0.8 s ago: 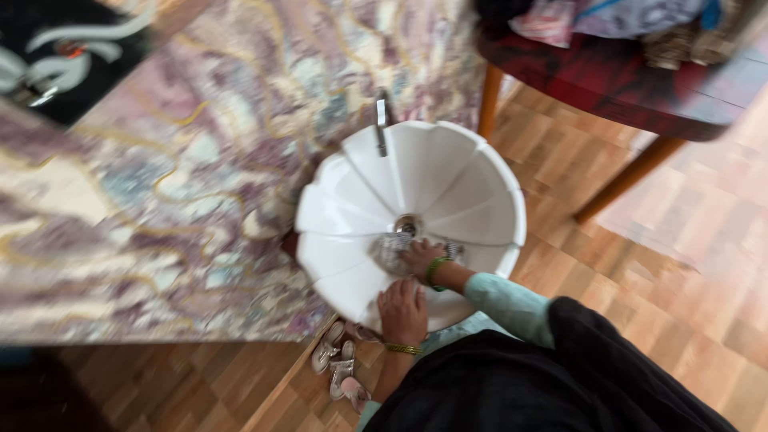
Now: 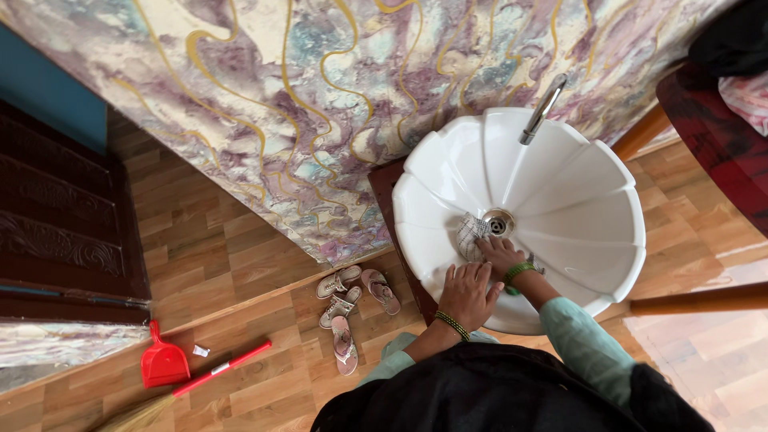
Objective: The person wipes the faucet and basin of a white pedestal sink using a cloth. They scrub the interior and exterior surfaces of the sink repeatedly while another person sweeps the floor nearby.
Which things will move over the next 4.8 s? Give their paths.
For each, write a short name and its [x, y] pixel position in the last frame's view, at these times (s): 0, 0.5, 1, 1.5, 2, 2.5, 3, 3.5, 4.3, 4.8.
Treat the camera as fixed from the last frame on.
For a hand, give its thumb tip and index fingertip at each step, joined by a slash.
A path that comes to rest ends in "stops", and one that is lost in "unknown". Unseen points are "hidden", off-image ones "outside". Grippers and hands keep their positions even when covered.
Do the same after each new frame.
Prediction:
grey checkered cloth: [478, 240] [475, 256] [516, 297] [481, 234] [475, 264] [477, 287] [475, 255] [473, 298] [476, 290] [474, 277]
left hand: [500, 286]/[485, 265] [503, 281]/[489, 267] [504, 281]/[490, 267] [492, 283]/[486, 263] [486, 287]/[477, 264] [460, 298]/[457, 287] [467, 268]/[464, 250] [460, 308]/[455, 307] [456, 301]/[455, 299] [462, 295]/[457, 285]
right hand: [476, 269]/[477, 239] [490, 291]/[486, 271] [515, 306]/[505, 293] [482, 262]/[481, 236] [494, 283]/[481, 264] [496, 308]/[489, 286] [490, 265]/[480, 252] [494, 315]/[483, 301] [499, 303]/[484, 290] [497, 294]/[484, 277]

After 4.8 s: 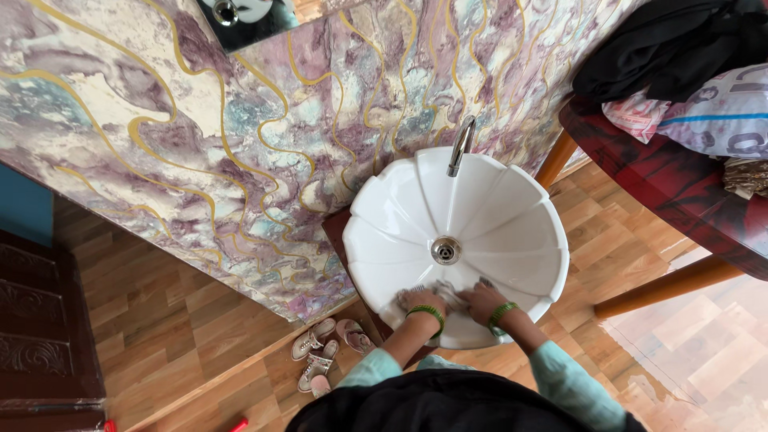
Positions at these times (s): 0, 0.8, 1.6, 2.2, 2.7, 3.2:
grey checkered cloth: [445, 296] [450, 311] [453, 317] [449, 305] [444, 281] [450, 324]
left hand: [437, 315]/[431, 308] [432, 332]/[434, 320] [437, 331]/[433, 325] [436, 322]/[432, 313] [439, 300]/[429, 286] [440, 340]/[435, 329]
right hand: [468, 308]/[454, 295] [473, 320]/[462, 309] [480, 325]/[469, 316] [470, 316]/[462, 305] [462, 291]/[455, 280] [475, 332]/[464, 320]

